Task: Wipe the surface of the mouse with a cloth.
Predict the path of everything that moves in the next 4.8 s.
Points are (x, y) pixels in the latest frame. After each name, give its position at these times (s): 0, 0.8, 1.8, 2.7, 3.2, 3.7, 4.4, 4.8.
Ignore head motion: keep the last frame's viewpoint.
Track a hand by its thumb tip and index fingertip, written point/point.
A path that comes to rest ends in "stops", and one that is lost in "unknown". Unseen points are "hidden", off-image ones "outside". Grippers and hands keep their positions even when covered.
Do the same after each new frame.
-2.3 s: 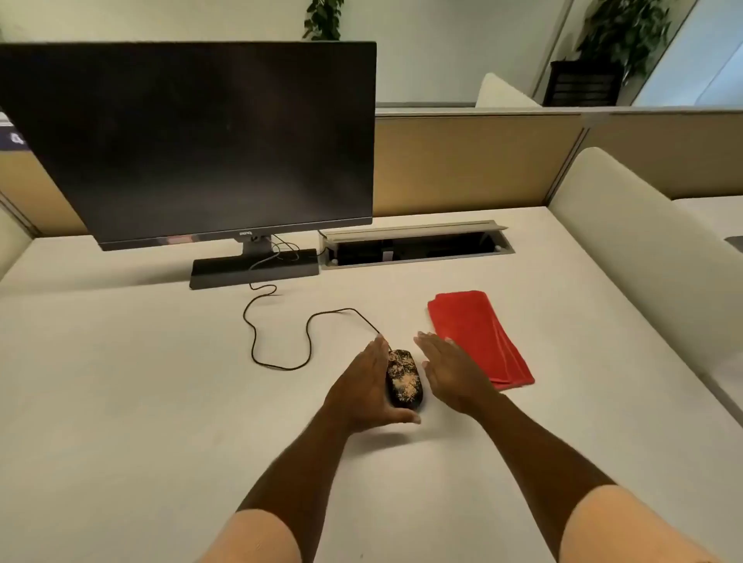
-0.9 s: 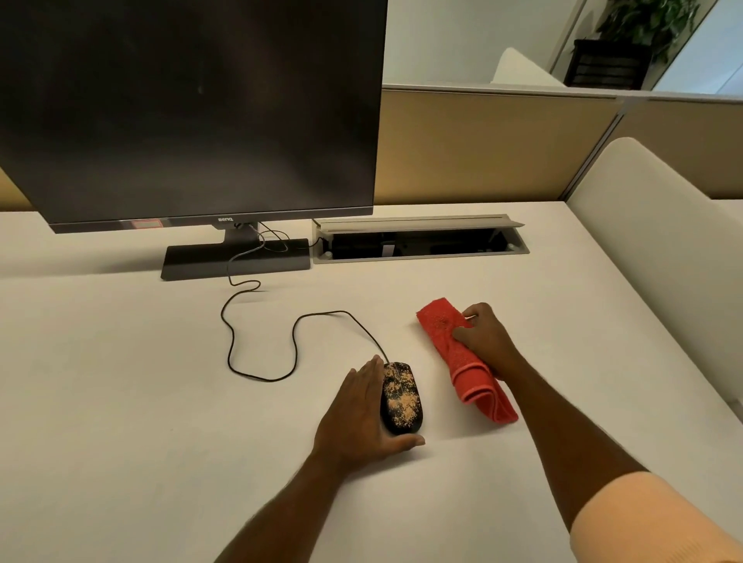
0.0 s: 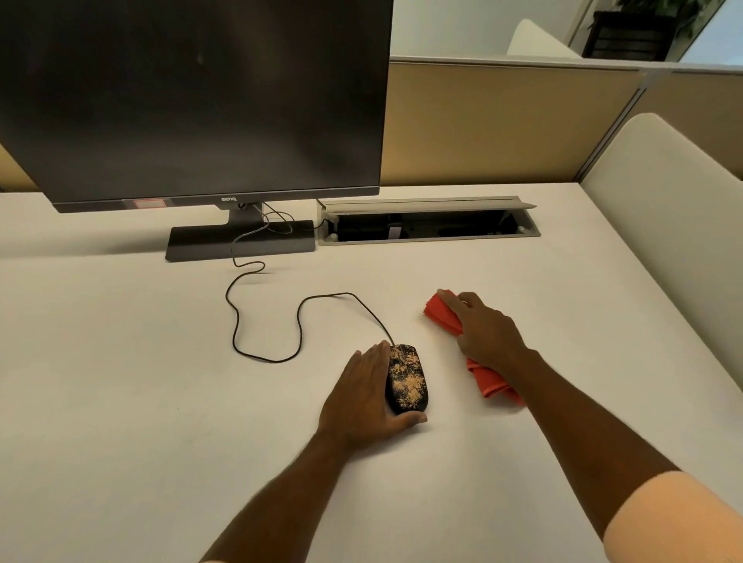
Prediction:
red cloth: (474, 354) (470, 380) (479, 373) (458, 369) (462, 361) (468, 359) (463, 370) (486, 401)
right hand: (461, 335)/(444, 290) (445, 356)/(412, 328) (447, 342)/(416, 317) (419, 345)/(391, 333) (422, 337)/(396, 324) (433, 336)/(405, 328) (424, 345)/(396, 327) (446, 367)/(411, 352)

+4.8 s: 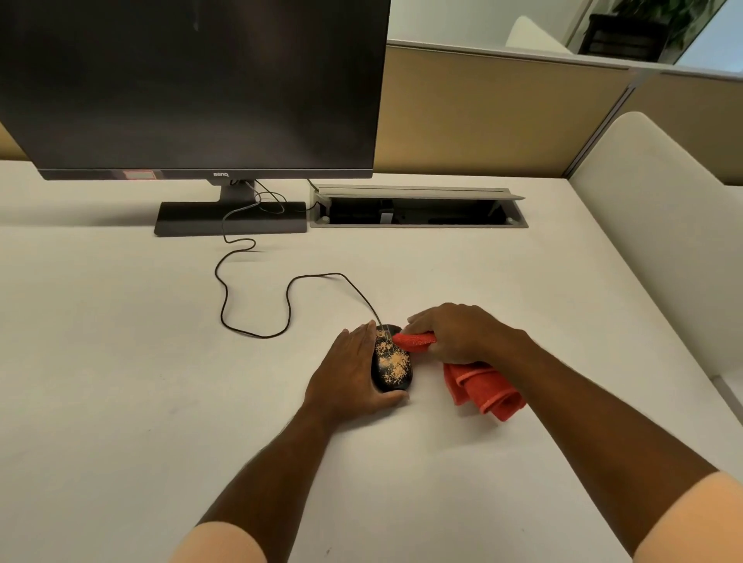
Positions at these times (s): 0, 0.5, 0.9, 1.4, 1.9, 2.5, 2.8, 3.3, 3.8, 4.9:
red cloth: (468, 376) (455, 380) (457, 371) (470, 387) (462, 392) (457, 392) (481, 395) (456, 396) (457, 391) (466, 421)
right hand: (430, 345)/(397, 331) (417, 350)/(391, 331) (422, 337)/(401, 305) (438, 359)/(404, 338) (429, 361)/(395, 337) (419, 360)/(396, 325) (449, 366)/(410, 349) (418, 361)/(389, 335) (427, 352)/(401, 320) (433, 383)/(402, 355)

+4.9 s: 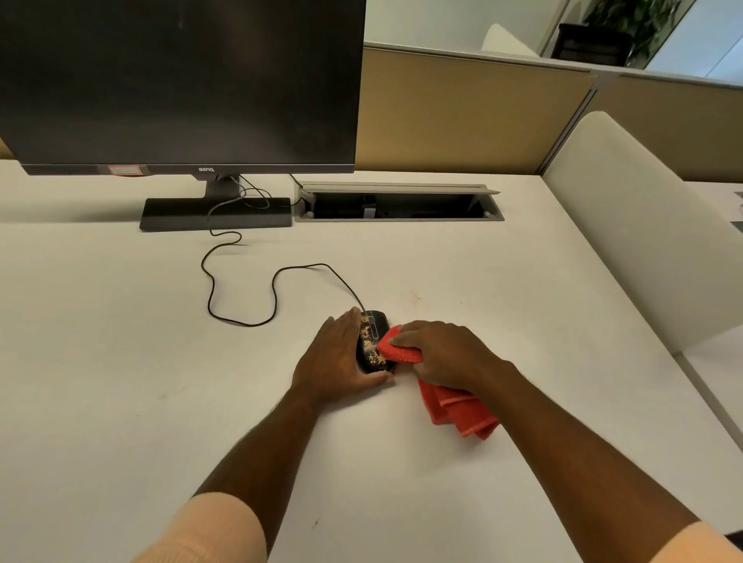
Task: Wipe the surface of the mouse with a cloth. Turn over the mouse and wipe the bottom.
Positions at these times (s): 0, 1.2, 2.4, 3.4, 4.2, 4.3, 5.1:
black wired computer mouse: (373, 341) (372, 347) (399, 352) (399, 352) (399, 352) (399, 352) (384, 323)
red cloth: (446, 396) (441, 403) (443, 354) (401, 286) (346, 297) (339, 298) (309, 310)
left hand: (393, 373)/(354, 307) (399, 377)/(356, 307) (445, 297)/(455, 320) (387, 233)/(399, 242) (351, 252)/(364, 256) (343, 252)/(349, 255) (339, 309)/(346, 281)
right hand: (414, 361)/(385, 336) (410, 360)/(394, 330) (458, 289)/(458, 275) (407, 240)/(417, 219) (371, 255)/(355, 270) (364, 266)/(352, 279) (373, 372)/(365, 309)

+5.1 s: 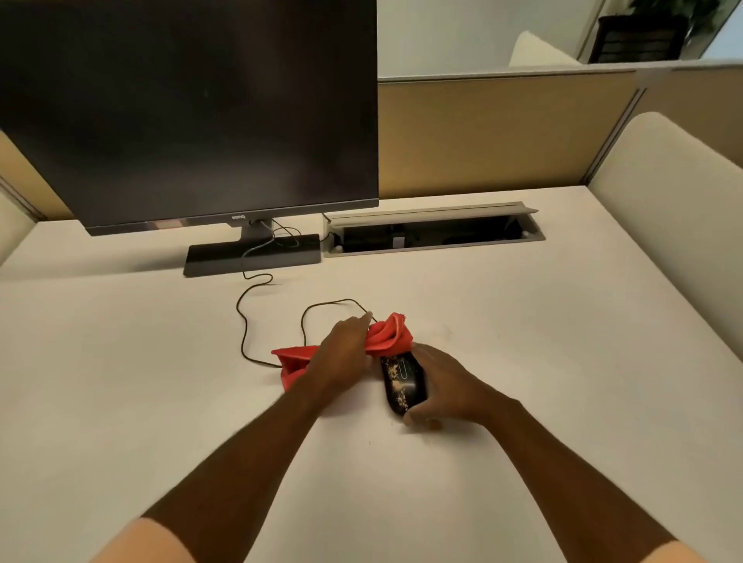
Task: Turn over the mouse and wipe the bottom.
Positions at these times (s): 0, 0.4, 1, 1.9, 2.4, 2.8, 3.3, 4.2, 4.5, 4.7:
red cloth: (337, 352) (338, 357) (325, 357) (337, 397) (332, 395) (331, 394) (328, 399) (336, 421) (319, 425) (332, 416)
left hand: (366, 350)/(373, 319) (384, 349)/(394, 326) (359, 349)/(375, 328) (379, 370)/(381, 365) (377, 388)/(391, 362) (370, 376)/(391, 351) (372, 394)/(398, 370) (385, 416)/(408, 392) (371, 421)/(390, 392) (381, 408)/(401, 374)

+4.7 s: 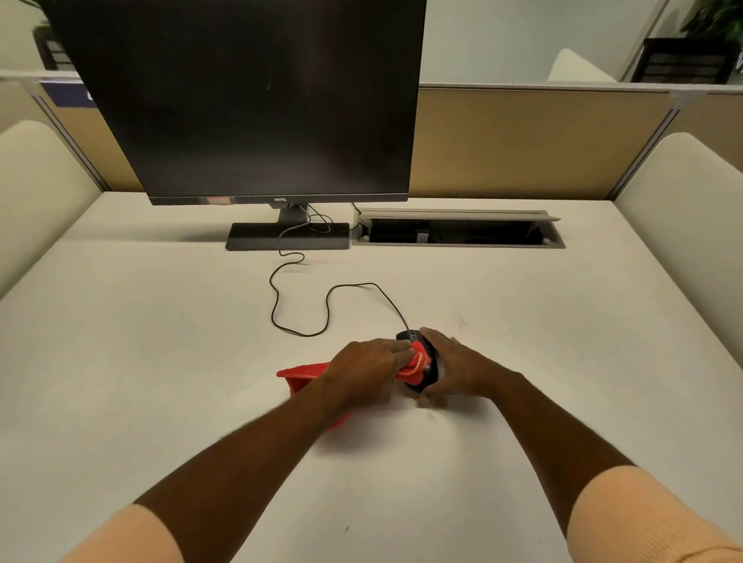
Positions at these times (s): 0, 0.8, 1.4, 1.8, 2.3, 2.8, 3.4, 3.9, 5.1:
black wired computer mouse: (423, 360) (415, 361) (415, 361) (418, 363) (417, 361) (413, 361) (415, 364) (421, 359) (415, 325)
red cloth: (348, 380) (353, 368) (472, 360) (460, 370) (496, 385) (481, 383) (479, 363) (460, 354) (422, 400)
left hand: (393, 378)/(414, 350) (374, 319)/(379, 305) (411, 335)/(397, 306) (426, 393)/(418, 333) (424, 393)/(418, 341) (429, 393)/(403, 310) (426, 399)/(411, 311) (429, 391)/(419, 318) (425, 354)/(415, 292)
right hand: (418, 399)/(410, 335) (423, 362)/(423, 308) (454, 327)/(448, 297) (438, 345)/(412, 312) (474, 368)/(435, 343) (461, 363)/(420, 354) (437, 335)/(423, 318) (446, 321)/(444, 303) (416, 392)/(392, 381)

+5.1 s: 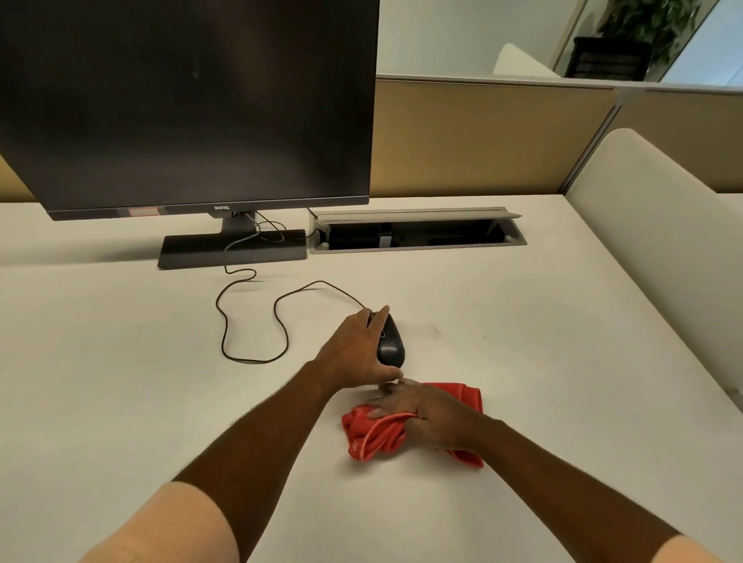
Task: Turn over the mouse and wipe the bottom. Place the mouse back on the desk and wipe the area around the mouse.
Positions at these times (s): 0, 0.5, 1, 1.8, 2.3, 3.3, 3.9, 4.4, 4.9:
red cloth: (404, 426) (405, 425) (408, 420) (445, 482) outside outside outside outside (451, 449)
left hand: (403, 374)/(386, 305) (401, 368)/(378, 307) (376, 388)/(358, 352) (404, 456)/(410, 423) (494, 551)/(494, 501) outside outside (585, 550)/outside (434, 407)/(435, 414)
right hand: (397, 418)/(369, 409) (400, 415)/(368, 409) (409, 419)/(377, 402) (456, 481)/(417, 465) outside/(492, 555) outside outside outside/(584, 541) (455, 410)/(456, 406)

